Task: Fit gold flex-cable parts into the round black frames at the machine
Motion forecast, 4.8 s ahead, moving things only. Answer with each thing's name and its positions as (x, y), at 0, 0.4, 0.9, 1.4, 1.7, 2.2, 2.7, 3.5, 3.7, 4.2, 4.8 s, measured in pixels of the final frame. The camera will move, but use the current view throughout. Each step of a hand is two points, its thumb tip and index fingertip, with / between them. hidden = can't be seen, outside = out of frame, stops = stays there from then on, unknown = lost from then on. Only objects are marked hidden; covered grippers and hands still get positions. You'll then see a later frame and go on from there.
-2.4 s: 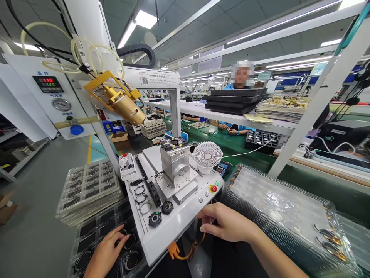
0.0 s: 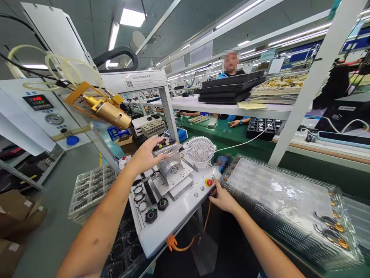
round black frame: (214, 193) (203, 232) (205, 245) (206, 248) (215, 263) (193, 247) (189, 251) (197, 255) (199, 259) (191, 244) (191, 247)
round black frame: (164, 144) (155, 138) stops
round display with gold flex cable: (331, 222) (331, 222) (332, 218) (333, 212) (217, 240) (196, 223) (184, 221) (197, 227) (200, 226) (194, 239) (192, 245)
left hand: (169, 156)/(163, 142) (196, 236)/(197, 222) (209, 247)/(206, 233) (208, 255)/(206, 239) outside/(214, 234) (193, 252)/(195, 225) (193, 264)/(184, 223) outside/(203, 238) (205, 277)/(204, 237) (192, 257)/(188, 231) (195, 266)/(186, 234)
right hand: (210, 197)/(211, 178) (205, 244)/(203, 210) (291, 216)/(289, 210) (316, 209)/(310, 203) (222, 225)/(213, 217) (201, 218)/(202, 223) (192, 186)/(199, 187) (195, 225)/(198, 225) (196, 228)/(199, 227) (192, 238)/(200, 241) (190, 246)/(198, 237)

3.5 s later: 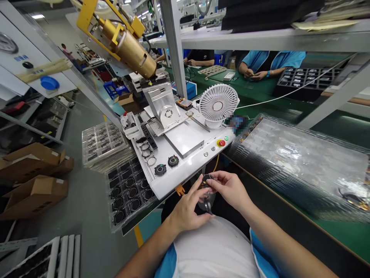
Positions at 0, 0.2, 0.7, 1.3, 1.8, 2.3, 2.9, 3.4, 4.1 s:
round black frame: (203, 201) (205, 203) (199, 193) (201, 196) (201, 196) (203, 199) (190, 187) stops
round display with gold flex cable: (206, 181) (209, 181) (204, 192) (201, 197) (201, 196) (203, 199) (191, 187) stops
left hand: (212, 218)/(211, 190) (209, 215)/(211, 189) (200, 204)/(196, 183) (203, 210)/(195, 186) (203, 210)/(195, 185) (207, 209)/(201, 191) (191, 194)/(184, 176) (197, 195)/(184, 172) (196, 194)/(189, 172)
right hand: (205, 180)/(206, 179) (206, 182)/(207, 181) (202, 191)/(209, 193) (200, 197)/(208, 190) (200, 196)/(206, 187) (199, 195)/(206, 198) (201, 137)/(208, 140) (200, 141)/(208, 145) (194, 185)/(198, 189)

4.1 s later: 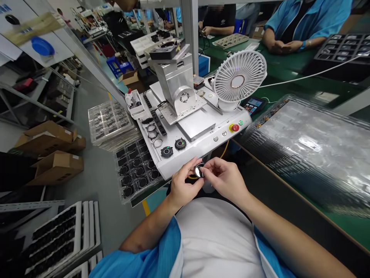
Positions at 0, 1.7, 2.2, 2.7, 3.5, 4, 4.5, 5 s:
round black frame: (166, 48) (166, 48) (166, 48) (176, 49) (237, 144) (241, 169) (232, 140) (223, 171)
round black frame: hidden (135, 167) (130, 167) (97, 159) (181, 36) (186, 58) (186, 28) (186, 28)
left hand: (202, 178)/(197, 156) (143, 166)/(144, 160) (136, 162)/(139, 167) (118, 152)/(123, 157) (192, 30)/(181, 68) (200, 78)/(185, 53) (183, 166)/(186, 161) (216, 181)/(215, 167)

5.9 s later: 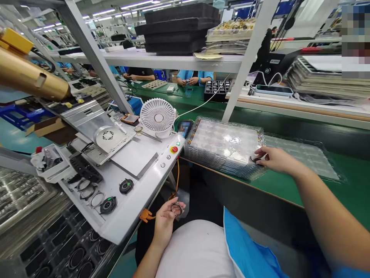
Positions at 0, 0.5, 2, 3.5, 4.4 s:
round black frame: (176, 209) (179, 218) (156, 220) (167, 215) (164, 218)
round display with gold flex cable: (256, 158) (231, 173) (154, 198) (173, 198) (164, 218)
left hand: (172, 214)/(177, 200) (177, 224)/(182, 203) (150, 234)/(156, 196) (173, 233)/(162, 204) (171, 234)/(154, 212)
right hand: (258, 161)/(255, 156) (229, 171)/(229, 175) (150, 156)/(160, 156) (167, 202)/(174, 199) (160, 222)/(166, 206)

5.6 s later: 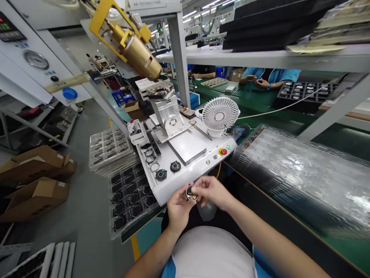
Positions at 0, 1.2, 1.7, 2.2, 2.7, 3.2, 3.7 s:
clear plastic tray with white liner: (306, 168) (306, 168) (306, 168) (306, 168) (306, 159) (312, 160) (323, 161)
left hand: (194, 200)/(189, 185) (201, 204)/(188, 182) (224, 220)/(222, 197) (219, 220)/(217, 215) (218, 216)/(215, 212) (264, 193)/(266, 184) (307, 177)/(305, 169)
right hand: (191, 186)/(200, 187) (196, 196)/(201, 201) (282, 189)/(285, 192) outside outside/(367, 211) outside (352, 202)/(353, 206)

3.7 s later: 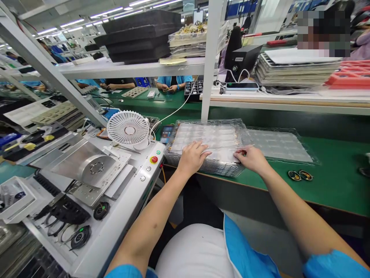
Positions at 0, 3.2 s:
clear plastic tray with white liner: (208, 140) (271, 141)
left hand: (209, 153)/(208, 147) (180, 210)/(180, 206)
right hand: (234, 154)/(236, 156) (296, 137)/(299, 136)

